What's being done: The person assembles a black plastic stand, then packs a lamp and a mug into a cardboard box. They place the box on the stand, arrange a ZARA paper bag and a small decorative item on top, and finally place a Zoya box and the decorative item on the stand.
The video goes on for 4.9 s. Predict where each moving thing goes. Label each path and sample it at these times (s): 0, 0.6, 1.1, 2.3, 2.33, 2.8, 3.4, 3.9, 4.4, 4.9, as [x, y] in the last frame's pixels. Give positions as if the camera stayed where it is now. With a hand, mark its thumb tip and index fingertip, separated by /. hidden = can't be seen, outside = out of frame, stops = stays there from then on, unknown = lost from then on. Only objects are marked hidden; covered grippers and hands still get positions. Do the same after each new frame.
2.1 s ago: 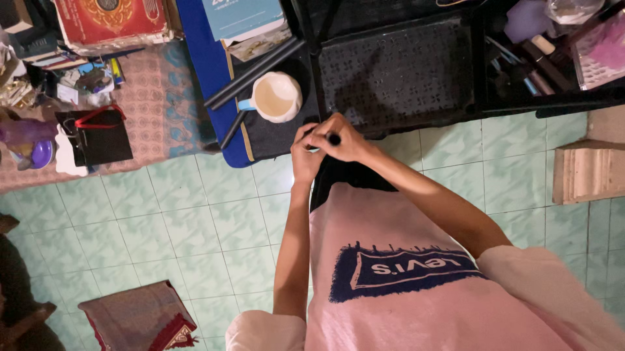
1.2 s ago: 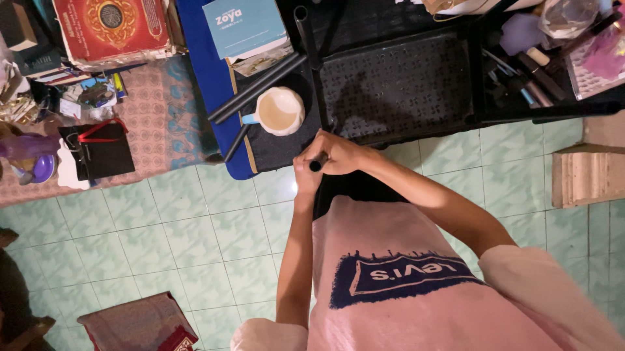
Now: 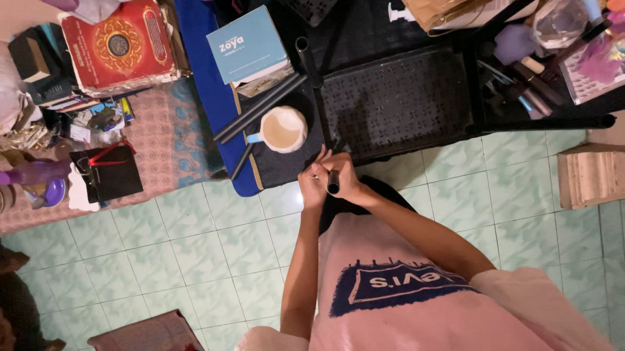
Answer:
black plastic pole: [333, 180] [332, 170] [361, 169] stops
black perforated tray: [312, 8] [312, 8] [312, 8] outside outside outside outside outside outside outside
left hand: [322, 160]/[328, 155] [326, 165]/[332, 155] [365, 65]/[349, 43] [367, 21]/outside [372, 14]/outside outside [377, 31]/[371, 23] [376, 35]/[360, 13] [337, 65]/[305, 12] [326, 113]/[306, 70]
right hand: [314, 166]/[328, 174] [311, 166]/[325, 167] [381, 58]/[380, 46] outside outside [450, 21]/outside outside outside outside outside

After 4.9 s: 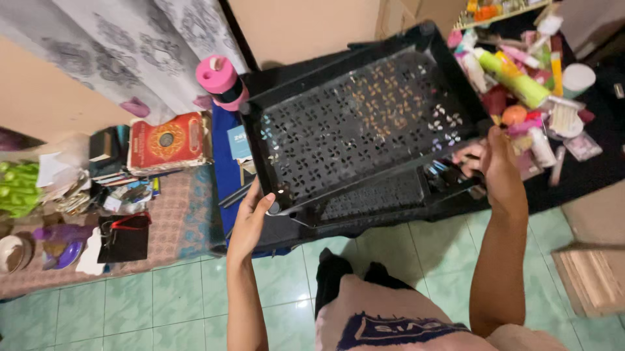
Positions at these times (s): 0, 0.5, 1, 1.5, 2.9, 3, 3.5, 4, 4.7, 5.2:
black perforated tray: [361, 119] [366, 149] [362, 153] [371, 149] [368, 149] [368, 148] [369, 149] [368, 155] [365, 147] [362, 150]
left hand: [271, 195]/[264, 169] [278, 208]/[273, 185] [278, 210]/[269, 188] [280, 202]/[272, 179] [272, 127]/[280, 126] [272, 128]/[279, 127] [274, 128]/[280, 125] [273, 132]/[280, 128] [256, 137]/[261, 131] [277, 208]/[275, 185]
right hand: [493, 130]/[482, 134] [483, 158]/[476, 162] [473, 169]/[469, 173] [484, 170]/[481, 171] [449, 86]/[432, 94] [449, 86]/[433, 96] [441, 84]/[441, 105] [445, 88]/[442, 111] [461, 90]/[446, 92] [469, 165]/[448, 165]

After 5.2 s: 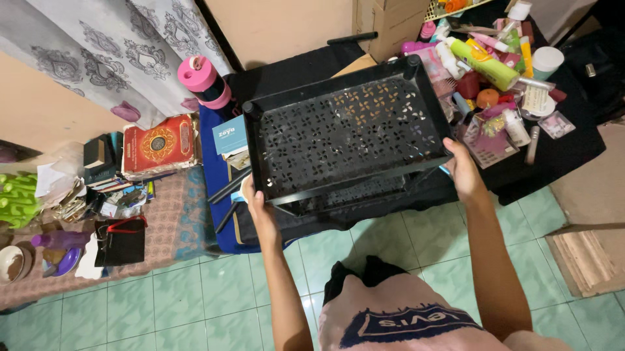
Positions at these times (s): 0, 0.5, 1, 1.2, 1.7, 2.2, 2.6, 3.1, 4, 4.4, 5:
black plastic pole: [284, 210] hidden hidden hidden [272, 194] [234, 113] [211, 76] [226, 97] hidden hidden hidden
black perforated stand base with poles: [352, 195] [352, 208] [351, 210] [348, 206] [345, 177] [311, 97] [289, 61] [288, 74] [292, 86] [298, 78] [296, 70]
black perforated tray: [344, 132] [347, 143] [347, 146] [346, 141] [345, 95] [314, 3] outside outside [290, 8] [279, 5] outside
brown ZARA paper bag: [355, 66] [355, 66] [355, 66] [355, 66] [355, 66] [355, 66] [355, 66] [352, 36] [401, 58] [399, 55] [425, 35]
left hand: [258, 191]/[256, 170] [259, 205]/[232, 188] [254, 207]/[260, 189] [257, 206]/[261, 188] [231, 164]/[242, 150] [179, 52]/[202, 49] [152, 11]/[175, 8] [175, 39]/[184, 36] [197, 50]/[202, 49] [196, 54]/[204, 51] [192, 55]/[201, 52]
right hand: [448, 141]/[429, 142] [455, 161]/[439, 142] [456, 159]/[435, 148] [456, 153]/[434, 146] [478, 106]/[461, 93] outside outside [368, 11]/[366, 12] [422, 45]/[428, 42] [388, 20]/[396, 6] outside

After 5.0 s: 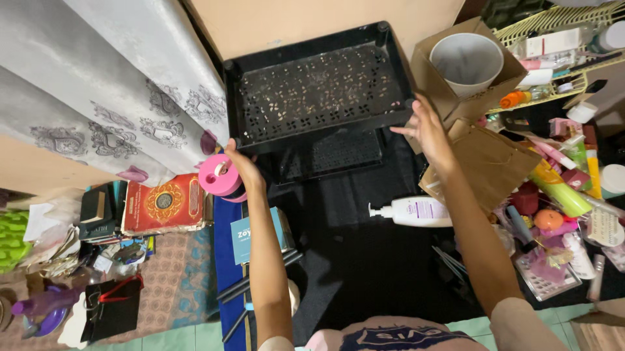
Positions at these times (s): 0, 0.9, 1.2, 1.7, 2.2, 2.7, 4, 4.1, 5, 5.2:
black perforated stand base with poles: [329, 156] [331, 154] [332, 150] [334, 149] [334, 149] [334, 150] [335, 153] [338, 154] [344, 145] [344, 145]
brown ZARA paper bag: [483, 166] [483, 166] [483, 166] [483, 166] [483, 166] [483, 166] [483, 166] [483, 166] [463, 162] [474, 167]
left hand: [229, 143]/[236, 135] [239, 143]/[230, 134] [242, 137]/[247, 132] [246, 134]/[248, 126] [243, 132]/[242, 123] [243, 132]/[240, 123] [257, 135]/[253, 128] [260, 136]/[257, 127] [360, 153]/[357, 146] [445, 147]/[442, 129]
right hand: [418, 104]/[407, 93] [416, 109]/[404, 104] [418, 103]/[414, 99] [421, 98]/[411, 91] [420, 99]/[411, 94] [415, 99]/[406, 91] [407, 100]/[401, 100] [410, 100]/[403, 101] [476, 116]/[472, 108] [526, 83]/[524, 75]

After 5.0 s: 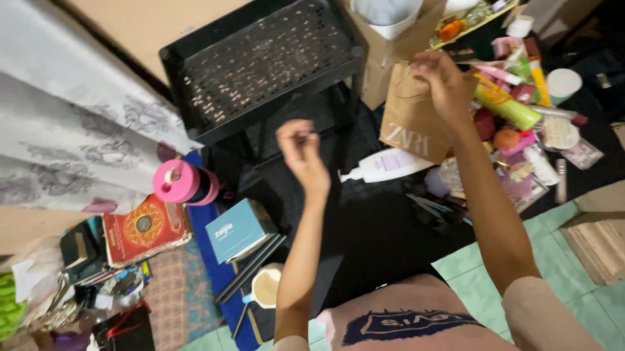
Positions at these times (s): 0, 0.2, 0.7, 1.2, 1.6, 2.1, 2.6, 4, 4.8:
cardboard box: [393, 41] [393, 41] [395, 26] [417, 9] outside outside outside [367, 239] [354, 231]
table lamp with white shade: [387, 12] [387, 12] [387, 12] [407, 3] outside outside outside [366, 217] [347, 216]
left hand: [312, 133]/[306, 127] [399, 105]/[392, 86] [383, 44]/[355, 37] [391, 49]/[360, 30] [409, 54]/[375, 18] [441, 60]/outside [476, 115]/[444, 28] [326, 271]/[295, 239] [303, 264]/[295, 256]
right hand: [424, 65]/[419, 56] [468, 16]/[465, 8] [422, 14]/[417, 9] [448, 2]/outside outside outside [614, 39]/[621, 4] [425, 224]/[413, 195] [410, 205]/[410, 187]

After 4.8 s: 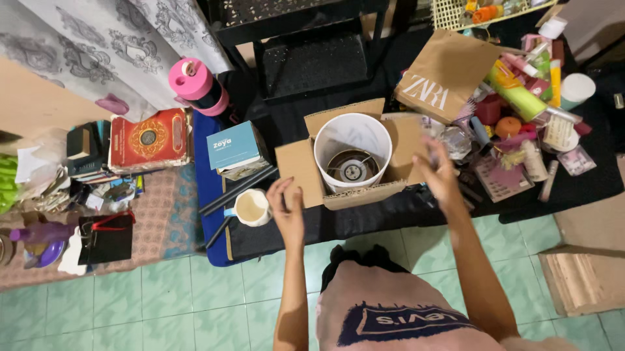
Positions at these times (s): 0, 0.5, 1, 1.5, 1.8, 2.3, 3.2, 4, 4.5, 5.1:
table lamp with white shade: [353, 151] [353, 151] [353, 151] [350, 148] [357, 144] [379, 118] [491, 55] [484, 125] [486, 118] [507, 54]
left hand: [296, 189]/[290, 181] [346, 217]/[342, 213] [357, 218]/[343, 192] [369, 204]/[312, 159] [369, 202]/[315, 159] [368, 198]/[312, 159] [352, 177]/[315, 144] [367, 155]/[365, 140] [366, 165]/[369, 153] [323, 47]/[324, 37]
right hand: [414, 155]/[418, 137] [358, 93]/[366, 81] [363, 94]/[364, 90] [369, 186]/[379, 163] [371, 179]/[389, 165] [409, 155]/[431, 137] [569, 95]/[585, 61] [596, 149]/[584, 109] outside/[603, 110] outside

